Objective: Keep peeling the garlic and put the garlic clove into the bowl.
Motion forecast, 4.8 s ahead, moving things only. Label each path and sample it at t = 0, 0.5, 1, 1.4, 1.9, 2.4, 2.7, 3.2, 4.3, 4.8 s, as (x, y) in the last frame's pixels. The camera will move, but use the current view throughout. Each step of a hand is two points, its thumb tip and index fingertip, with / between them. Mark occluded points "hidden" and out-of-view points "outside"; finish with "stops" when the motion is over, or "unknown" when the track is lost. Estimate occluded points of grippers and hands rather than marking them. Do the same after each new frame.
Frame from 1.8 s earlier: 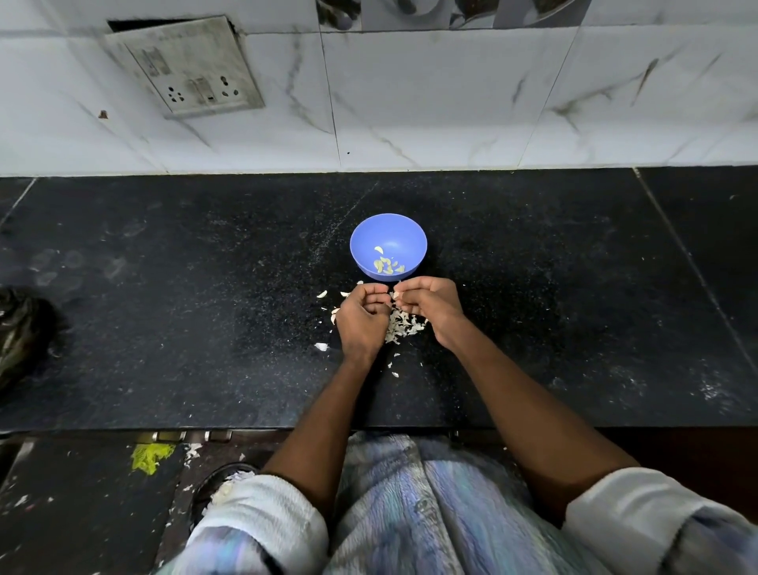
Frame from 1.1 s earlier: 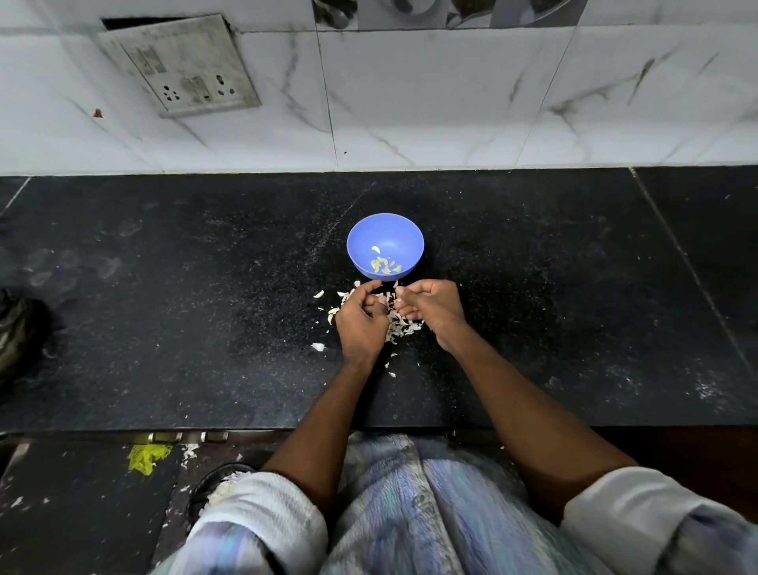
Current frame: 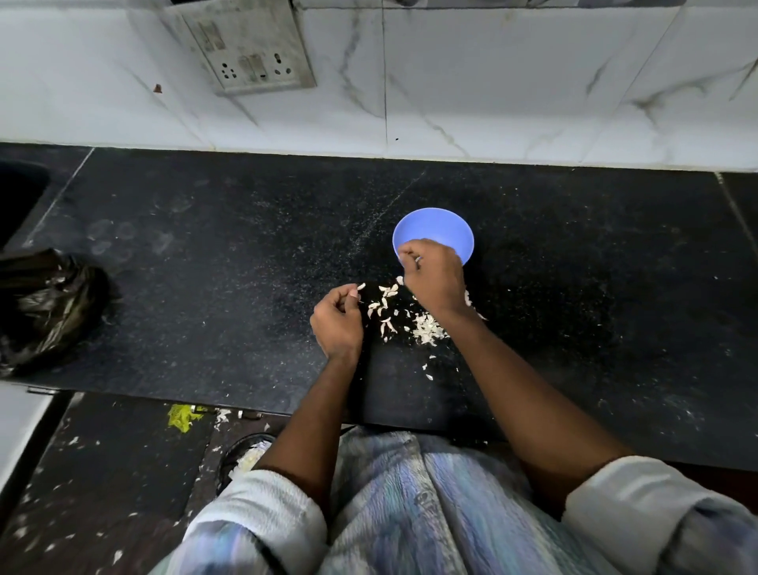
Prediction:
small white garlic clove: (361, 287) (355, 291) (382, 287) (422, 300) (434, 299) (434, 297) (438, 300) (435, 299) (440, 295) (442, 297)
left hand: (349, 295)/(355, 288) (333, 293)/(340, 282) (361, 293)/(370, 282) (415, 306)/(418, 297) (427, 299)/(430, 296) (429, 303)/(432, 295) (438, 303)/(436, 298) (426, 301)/(429, 297) (431, 299)/(437, 310) (433, 303)/(439, 295)
right hand: (407, 260)/(401, 257) (368, 291)/(358, 287) (393, 296)/(379, 284) (436, 306)/(425, 300) (438, 306)/(433, 301) (439, 305)/(437, 303) (442, 313)/(438, 309) (442, 308)/(439, 303) (445, 296)/(441, 293) (445, 300)/(443, 294)

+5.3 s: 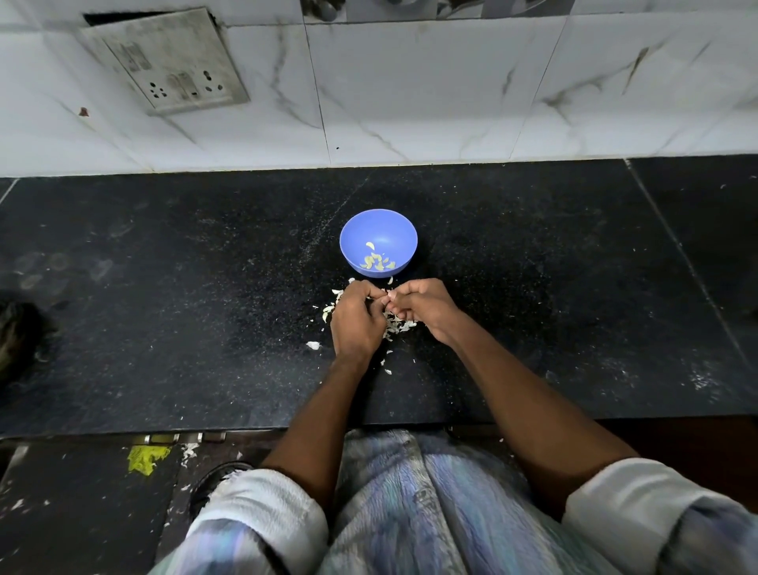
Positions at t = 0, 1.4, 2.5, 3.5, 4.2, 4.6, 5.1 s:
left hand: (379, 302)/(380, 301) (377, 296)/(374, 289) (370, 293)/(376, 285) (382, 299)/(383, 309) (381, 296)/(385, 299) stops

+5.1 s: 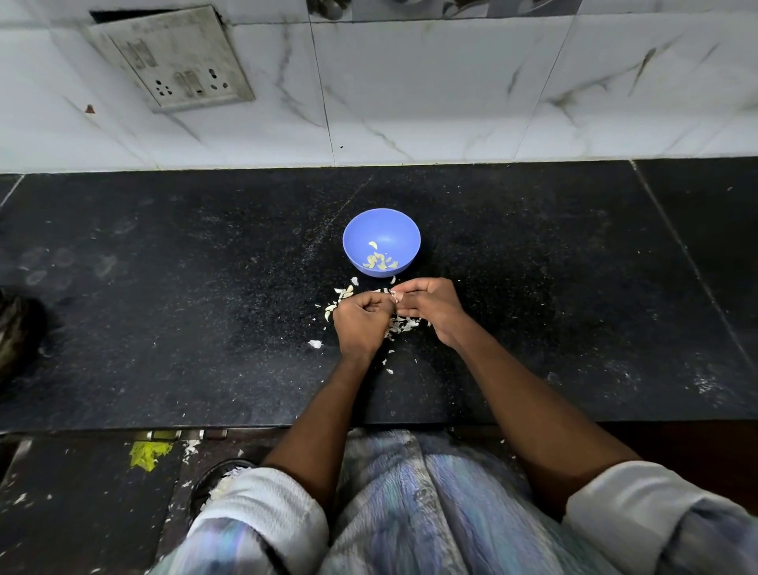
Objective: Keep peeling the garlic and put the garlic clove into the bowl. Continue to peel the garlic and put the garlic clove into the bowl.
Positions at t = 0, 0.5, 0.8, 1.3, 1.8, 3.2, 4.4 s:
small white garlic clove: (396, 296) (391, 293) (400, 295) (400, 295) (397, 260) hidden hidden
plump white garlic clove: hidden hidden hidden hidden hidden (343, 304) (367, 300)
left hand: (389, 301)/(391, 302) (383, 299)/(386, 300) (380, 304)/(385, 306) (388, 303)/(388, 303) (389, 310)/(395, 304) (312, 317)/(328, 307) (365, 302)/(366, 296)
right hand: (397, 299)/(395, 294) (395, 299)/(394, 292) (407, 300)/(400, 300) (402, 293)/(402, 296) (403, 265)/(396, 258) (358, 306)/(343, 305) (370, 306)/(372, 300)

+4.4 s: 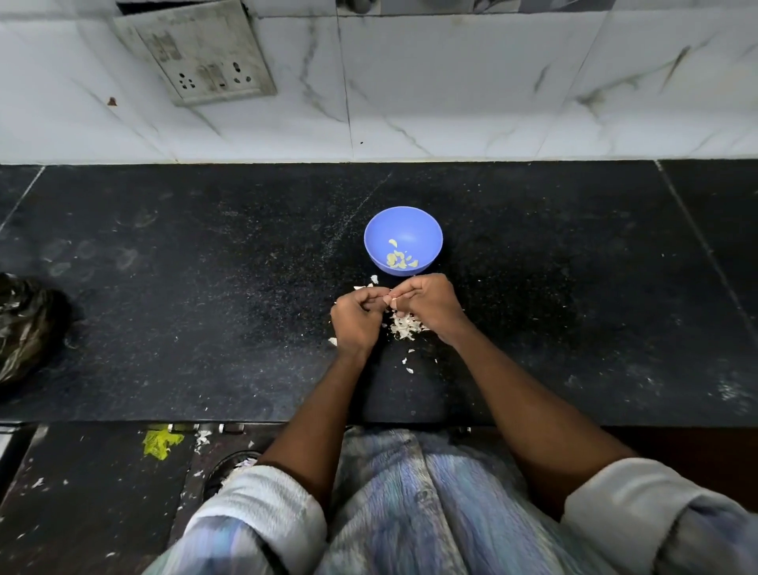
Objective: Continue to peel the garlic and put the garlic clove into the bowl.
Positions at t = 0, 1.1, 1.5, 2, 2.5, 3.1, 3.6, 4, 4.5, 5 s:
plump white garlic clove: (388, 299) (414, 290) (420, 291) (418, 290) stops
left hand: (386, 301)/(387, 295) (408, 295)/(410, 294) (419, 291)/(419, 289) (414, 297)/(400, 314) (412, 290)/(414, 305) (409, 290)/(412, 291) (411, 289)/(417, 289) (415, 286)/(411, 300) (412, 287)/(414, 291) (412, 288)/(415, 297)
right hand: (392, 305)/(393, 299) (422, 295)/(411, 289) (425, 297)/(424, 290) (425, 293)/(418, 293) (424, 291)/(420, 289) stops

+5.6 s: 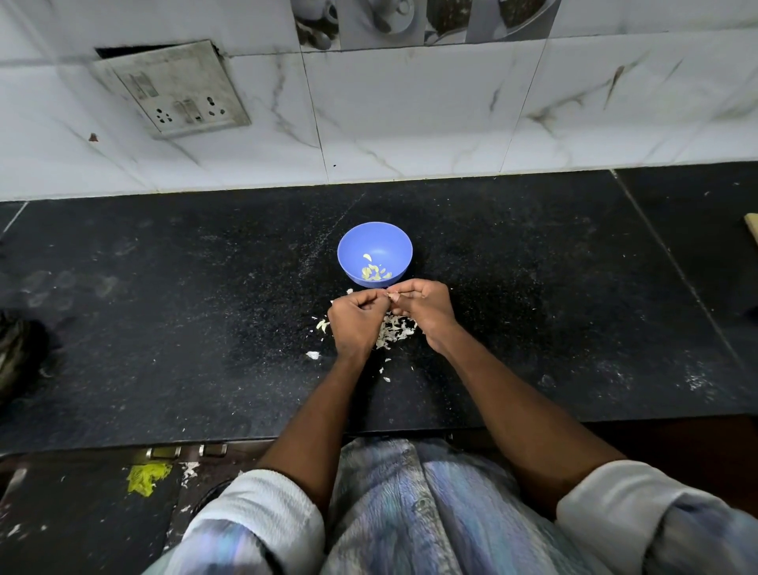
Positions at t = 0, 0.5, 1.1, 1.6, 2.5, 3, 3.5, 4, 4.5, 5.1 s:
left hand: (383, 299)/(388, 297) (376, 293)/(385, 297) (380, 298)/(379, 292) (378, 303)/(381, 302) (378, 313)/(384, 305) (376, 315)/(383, 308) (368, 309)/(376, 305) (377, 307)/(379, 307) stops
right hand: (392, 300)/(391, 296) (390, 299)/(388, 295) (389, 300)/(389, 299) (404, 310)/(395, 308) (394, 305)/(394, 305) (389, 300)/(390, 301) (388, 303)/(386, 307) stops

